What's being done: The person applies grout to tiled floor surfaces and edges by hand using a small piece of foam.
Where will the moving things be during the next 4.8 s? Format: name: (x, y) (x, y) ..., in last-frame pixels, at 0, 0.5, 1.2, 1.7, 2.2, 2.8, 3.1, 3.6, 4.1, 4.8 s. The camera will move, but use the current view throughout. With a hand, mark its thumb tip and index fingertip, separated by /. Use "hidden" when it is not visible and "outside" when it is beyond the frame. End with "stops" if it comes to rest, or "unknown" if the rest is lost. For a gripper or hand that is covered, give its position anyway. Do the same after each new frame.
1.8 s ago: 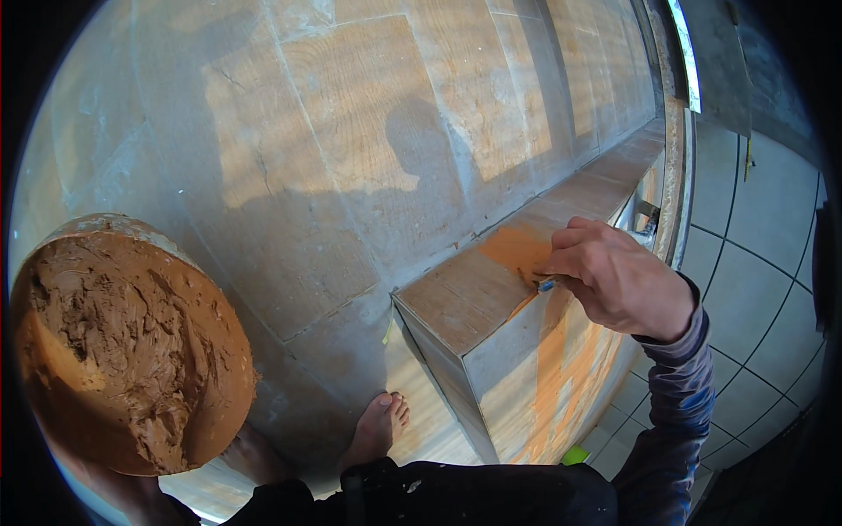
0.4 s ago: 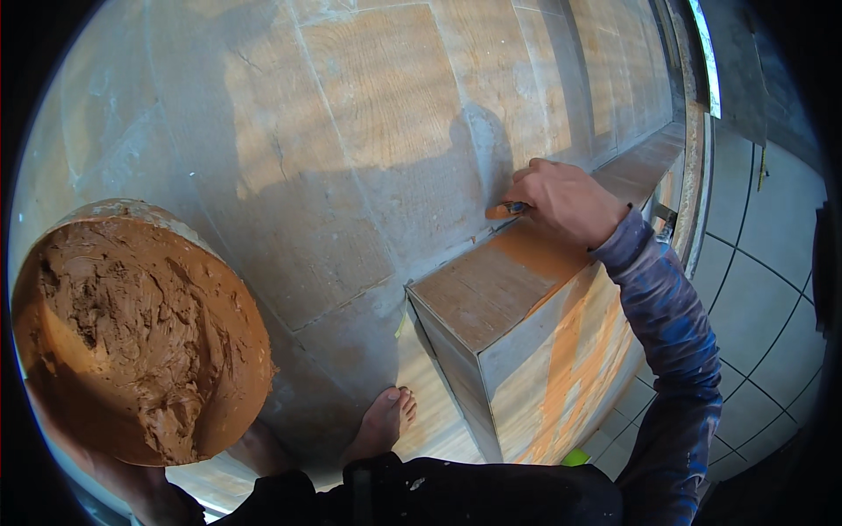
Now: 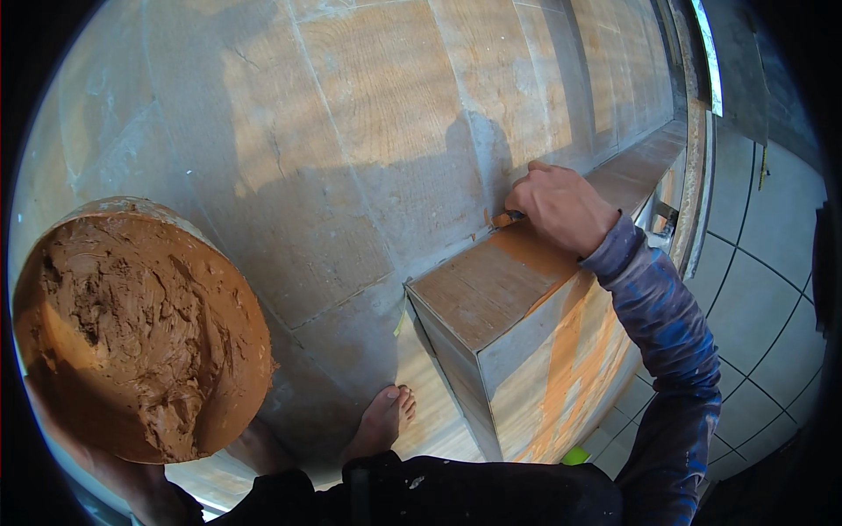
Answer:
round bowl of orange grout: (142, 333) (158, 333) (158, 416) outside outside (133, 469) (121, 428) (133, 476) outside outside
grout-covered foam piece: (509, 217) (523, 218) (648, 288) (636, 430) (578, 486) (491, 437) (487, 471) (495, 475) (612, 441) (667, 442)
right hand: (520, 208)/(521, 208) (531, 213)/(531, 209) (660, 305)/(653, 292) (643, 440)/(643, 428) (607, 479)/(590, 479) (538, 437)/(523, 423) (535, 466)/(496, 472) (553, 459)/(516, 469) (629, 436)/(613, 432) (660, 447)/(675, 434)

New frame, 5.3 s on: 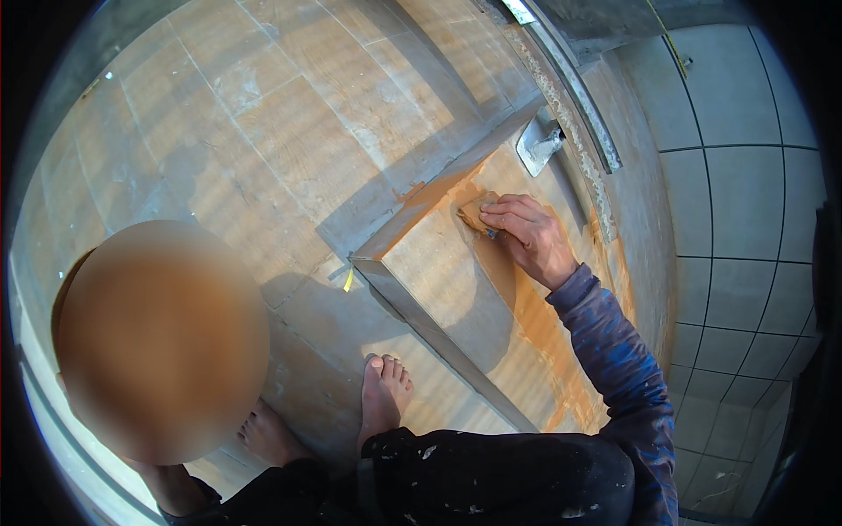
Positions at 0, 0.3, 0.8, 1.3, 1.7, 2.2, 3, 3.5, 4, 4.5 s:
round bowl of orange grout: (155, 339) (150, 372) (124, 367) (131, 350) (121, 356) (116, 376) (127, 383) (128, 390) stops
grout-covered foam piece: (479, 213) (467, 215) (458, 254) (461, 223) (339, 245) (257, 271) (253, 273) (250, 291) (249, 273) hidden
left hand: (62, 380)/(75, 334) (70, 406)/(81, 361) (64, 420)/(65, 380) (65, 394)/(65, 358) (66, 391)/(75, 362) (76, 412)/(78, 394) (86, 420)/(86, 403) unknown
right hand: (504, 230)/(490, 213) (497, 230)/(481, 216) (487, 272)/(468, 256) (491, 234)/(471, 220) (361, 260)/(333, 238) (268, 260)/(250, 261) (260, 270)/(252, 276) (264, 281)/(256, 286) (258, 263)/(243, 273) (258, 309)/(263, 307)

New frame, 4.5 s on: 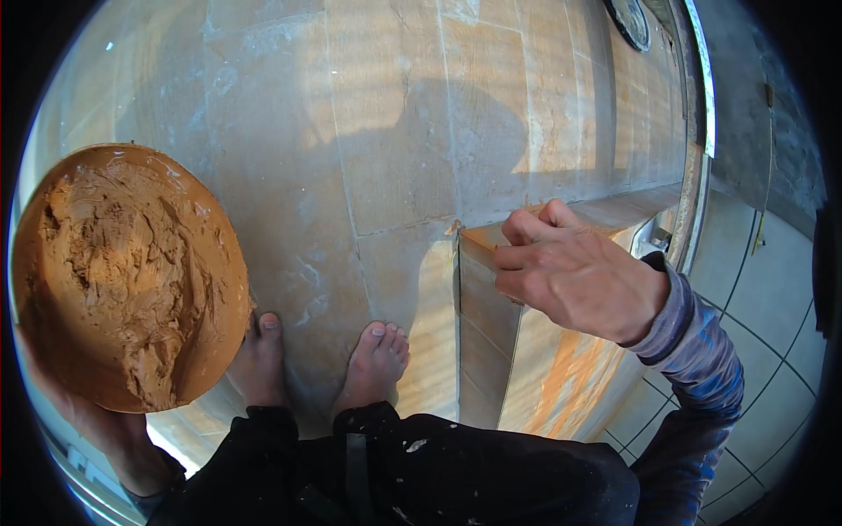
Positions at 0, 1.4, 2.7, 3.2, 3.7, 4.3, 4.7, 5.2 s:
round bowl of orange grout: (130, 277) (110, 289) (152, 343) (142, 364) (210, 368) (189, 336) (207, 356) (157, 324)
grout-covered foam piece: hidden (545, 290) (578, 386) (586, 380) (616, 321) (600, 333) (615, 326) (593, 377)
right hand: (532, 290)/(528, 287) (588, 301)/(552, 279) (578, 403)/(577, 387) (583, 397)/(583, 390) (629, 332)/(614, 315) (593, 362)/(595, 352) (624, 354)/(629, 332) (615, 378)/(613, 367)

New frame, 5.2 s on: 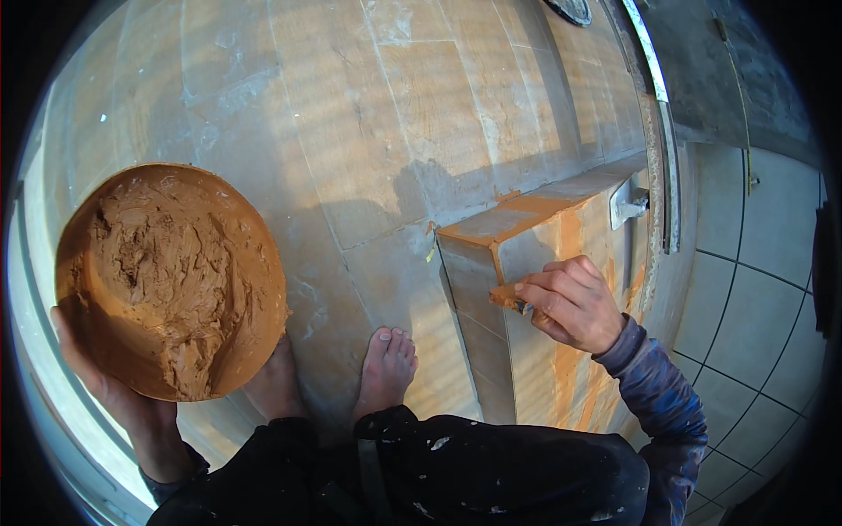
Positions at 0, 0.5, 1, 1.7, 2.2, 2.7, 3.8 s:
round bowl of orange grout: (170, 281) (183, 279) (185, 291) (168, 293) (186, 315) (145, 344) (173, 45)
grout-covered foam piece: (512, 299) (502, 271) (514, 299) (526, 222) (557, 257) (580, 225) (527, 128)
left hand: (57, 321)/(84, 269) (71, 318)/(93, 268) (73, 336)/(89, 284) (58, 343)/(79, 288) (65, 392)/(82, 314) unknown
right hand: (542, 298)/(526, 282) (533, 266)/(503, 256) (517, 337)/(502, 314) (543, 256)/(527, 228) (578, 264)/(557, 249) (594, 227)/(575, 215) (543, 134)/(526, 126)

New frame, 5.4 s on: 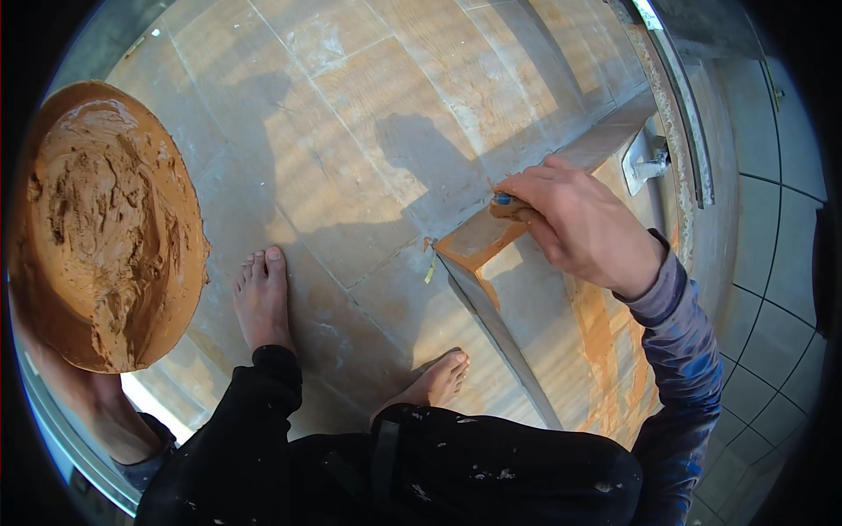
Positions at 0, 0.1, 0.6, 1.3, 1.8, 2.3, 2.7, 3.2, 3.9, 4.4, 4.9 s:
round bowl of orange grout: (109, 227) (111, 213) (446, 79) (682, 435) (689, 447) (699, 396) (691, 368) (698, 428) (708, 462) (696, 458) (676, 473)
grout-covered foam piece: (510, 206) (500, 228) (683, 296) (658, 493) (627, 498) (599, 462) (605, 434) (575, 471) (582, 485) (585, 473) (577, 482)
right hand: (537, 216)/(519, 204) (527, 234)/(515, 227) (688, 307)/(686, 282) (655, 500)/(658, 489) (621, 505)/(624, 499) (600, 459)/(597, 462) (604, 430)/(603, 439) (576, 469)/(577, 472) (573, 486)/(581, 487) (580, 473)/(582, 476) (573, 485)/(574, 481)

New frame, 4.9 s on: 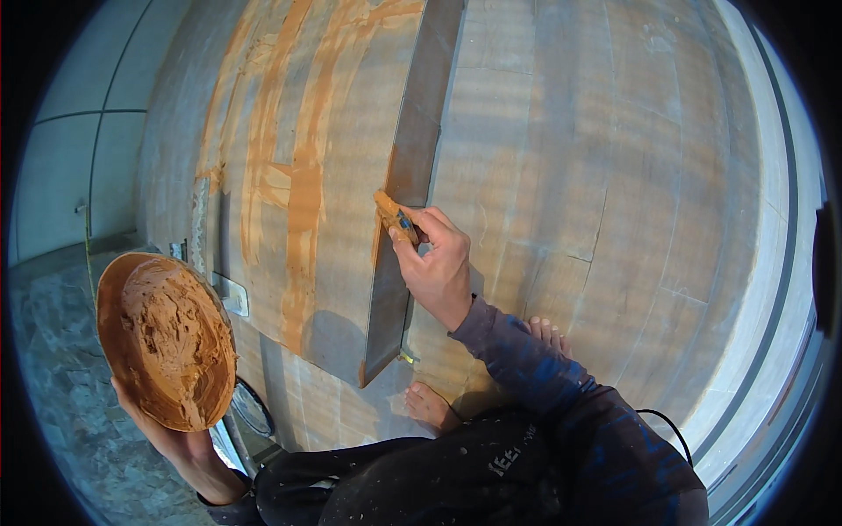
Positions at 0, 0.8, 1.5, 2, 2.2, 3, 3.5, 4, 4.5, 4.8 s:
round bowl of orange grout: (166, 341) (161, 328) (170, 300) (178, 308) (171, 304) (161, 318) (161, 326) (165, 321) (169, 315) (160, 307)
grout-covered foam piece: (395, 217) (436, 210) (421, 198) (443, 192) (366, 249) (424, 218) (404, 217) (420, 219) (420, 217) (404, 198)
left hand: (119, 383)/(128, 349) (118, 369)/(127, 339) (117, 344)/(127, 314) (124, 351)/(132, 316) (130, 353)/(131, 321) (120, 359)/(130, 333) (150, 360)/(121, 338) unknown
right hand: (401, 231)/(403, 212) (429, 218)/(434, 217) (421, 224)/(428, 203) (439, 205)/(439, 191) (390, 252)/(387, 234) (419, 227)/(423, 221) (394, 218)/(406, 217) (416, 229)/(424, 227) (419, 225)/(419, 222) (403, 213)/(404, 204)

